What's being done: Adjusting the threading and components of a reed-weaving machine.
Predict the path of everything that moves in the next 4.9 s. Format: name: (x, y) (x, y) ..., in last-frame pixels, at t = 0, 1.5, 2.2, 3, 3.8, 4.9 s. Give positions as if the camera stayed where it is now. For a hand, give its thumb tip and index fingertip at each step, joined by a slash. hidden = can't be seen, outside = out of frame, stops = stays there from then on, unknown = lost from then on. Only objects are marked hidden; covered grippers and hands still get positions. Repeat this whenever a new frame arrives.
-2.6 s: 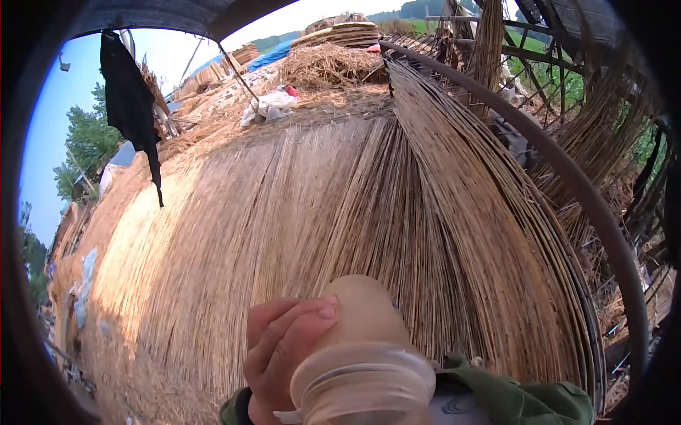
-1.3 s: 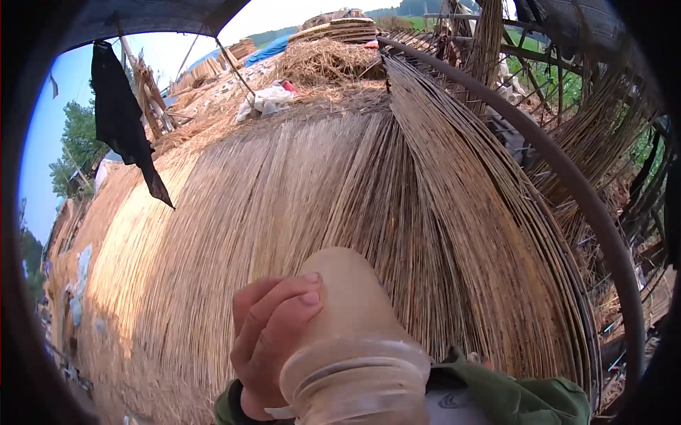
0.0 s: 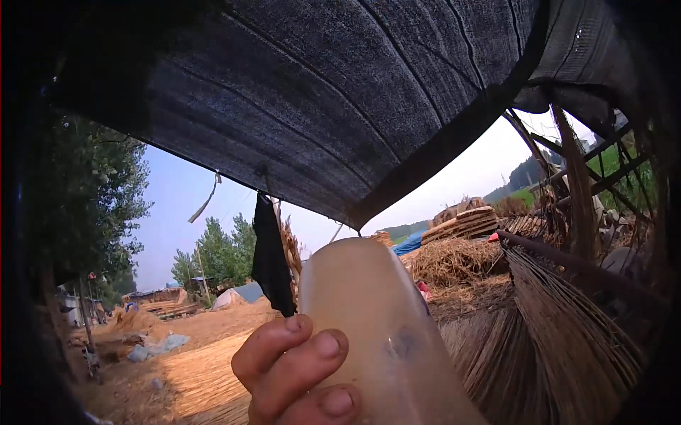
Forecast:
translucent plastic drinking bottle: (367, 335) outside outside outside outside outside
left hand: (349, 373)/(344, 356) outside outside outside outside unknown

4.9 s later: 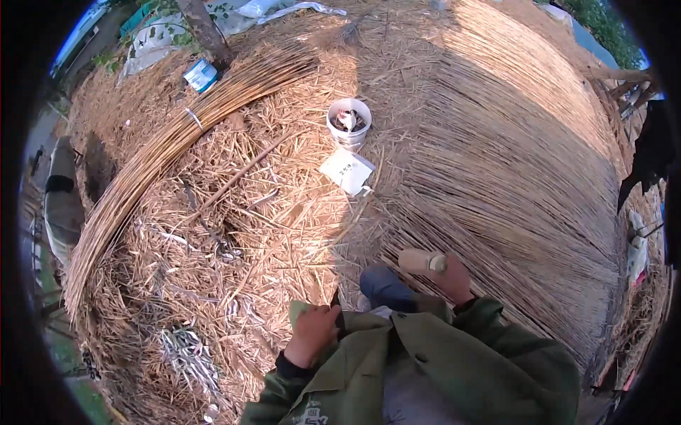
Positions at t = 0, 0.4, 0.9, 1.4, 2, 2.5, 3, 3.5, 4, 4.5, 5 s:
translucent plastic drinking bottle: (418, 261) (381, 189) (362, 152) (348, 124) (348, 124) hidden hidden hidden hidden hidden hidden
cream bottle cap: (437, 263) (396, 177) (372, 135) hidden hidden hidden hidden hidden hidden hidden hidden
left hand: (335, 331)/(336, 310) (301, 300)/(290, 284) (275, 254)/(268, 239) (280, 281)/(276, 270) (260, 311)/(260, 302) (285, 375)/(281, 369) (226, 420)/(224, 421) outside outside outside outside
right hand: (427, 273)/(445, 261) (388, 180)/(400, 181) (366, 134)/(376, 139) (336, 192)/(343, 194) (370, 224)/(374, 225) (267, 223)/(270, 220) (210, 308)/(211, 308) (176, 396)/(176, 399) outside outside outside

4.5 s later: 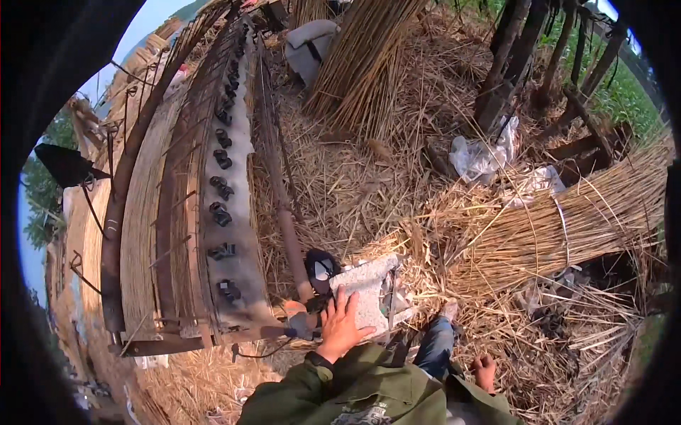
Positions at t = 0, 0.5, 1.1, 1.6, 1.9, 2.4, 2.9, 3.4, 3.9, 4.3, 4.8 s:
left hand: (371, 330)/(356, 294) (364, 335)/(345, 300) (374, 346)/(352, 314) (339, 213)/(327, 218) (290, 124)/(280, 131) (238, 111)/(227, 123) (208, 114)/(193, 129) (204, 117)/(193, 133) (210, 128)/(196, 141) (212, 135)/(200, 142) (218, 132)/(214, 146)
right hand: (477, 358)/(476, 360) (509, 250)/(508, 252) (443, 159)/(443, 163) (338, 108)/(339, 110) (302, 97)/(304, 99) (255, 84)/(257, 86) (274, 69)/(278, 70) (237, 86)/(237, 87) (200, 112)/(196, 107) (225, 104)/(216, 111) (203, 122)/(204, 125)

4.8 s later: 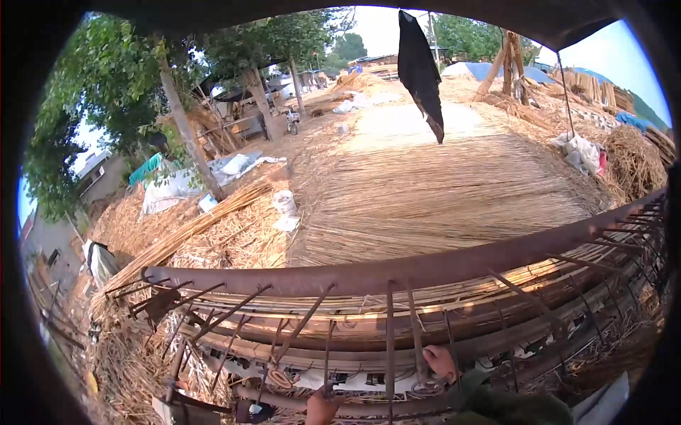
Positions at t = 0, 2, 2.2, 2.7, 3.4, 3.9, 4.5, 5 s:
dark metal spool holder with thread: hidden (435, 395) (440, 423) outside outside outside (445, 363) (418, 401)
dark green thread spool: hidden (384, 412) (381, 420) outside outside (432, 406) (436, 350) (397, 400)
left hand: (342, 399)/(328, 387) (396, 423)/(391, 402) outside/(391, 409) outside/(410, 412) (426, 409)/(440, 402) outside (458, 391)/(458, 367) (374, 336)/(388, 322)
right hand: (422, 353)/(421, 354) (439, 375)/(421, 381) (444, 401)/(426, 408) (429, 410)/(414, 413) outside outside (456, 352)/(444, 358) (406, 395)/(402, 381)

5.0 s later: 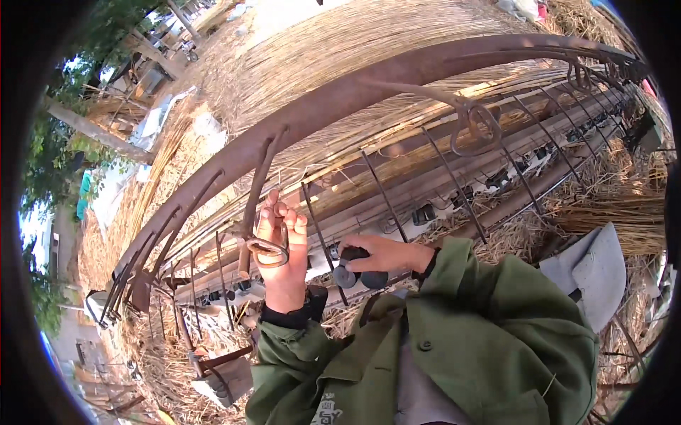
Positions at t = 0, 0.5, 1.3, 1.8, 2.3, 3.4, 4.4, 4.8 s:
dark metal spool holder with thread: (368, 271) (383, 273) (414, 275) (490, 249) (512, 253) (479, 258) (342, 220) (344, 234)
dark green thread spool: (344, 276) (357, 276) (385, 276) (467, 244) (492, 244) (460, 249) hidden hidden
left hand: (263, 215)/(278, 193) (334, 232)/(331, 186) (344, 263)/(358, 261) (326, 152)/(329, 154) (341, 169)/(342, 165) (366, 262)/(369, 259) (309, 220)/(310, 215) (319, 218)/(316, 210)
right hand: (349, 268)/(342, 252) (331, 202)/(321, 209) (383, 247)/(365, 262) (494, 215)/(468, 219) (530, 229)/(501, 219) (476, 250)/(463, 229) (346, 208)/(344, 205) (351, 221)/(351, 214)

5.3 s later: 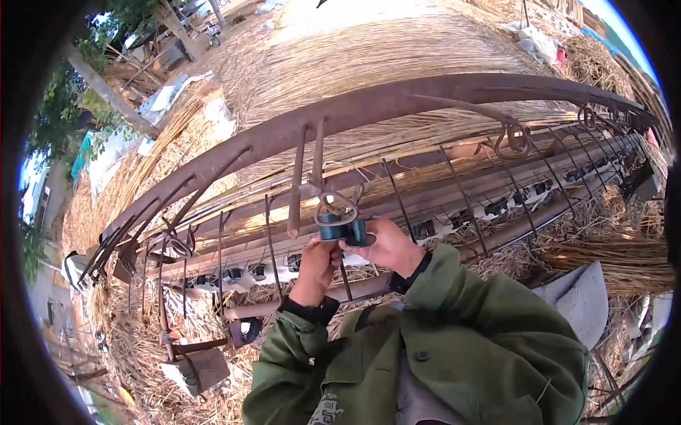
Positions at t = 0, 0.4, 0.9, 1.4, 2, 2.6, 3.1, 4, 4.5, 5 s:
dark metal spool holder with thread: (356, 232) (391, 302) (460, 347) (410, 305) (370, 231) (371, 227) (367, 242) (341, 243) (367, 244) (356, 243)
dark green thread spool: (331, 227) (379, 316) hidden hidden (358, 245) (362, 241) hidden hidden hidden hidden
left hand: (331, 238)/(333, 235) (355, 235)/(365, 242) (376, 186)/(384, 197) (391, 289)/(389, 265) (364, 260)/(365, 232) (357, 259)/(336, 216) (381, 280)/(383, 263) stops
right hand: (352, 231)/(345, 220) (390, 282)/(367, 284) (472, 370)/(439, 351) (385, 312)/(350, 274) (373, 235)/(372, 213) (478, 265)/(446, 165) unknown

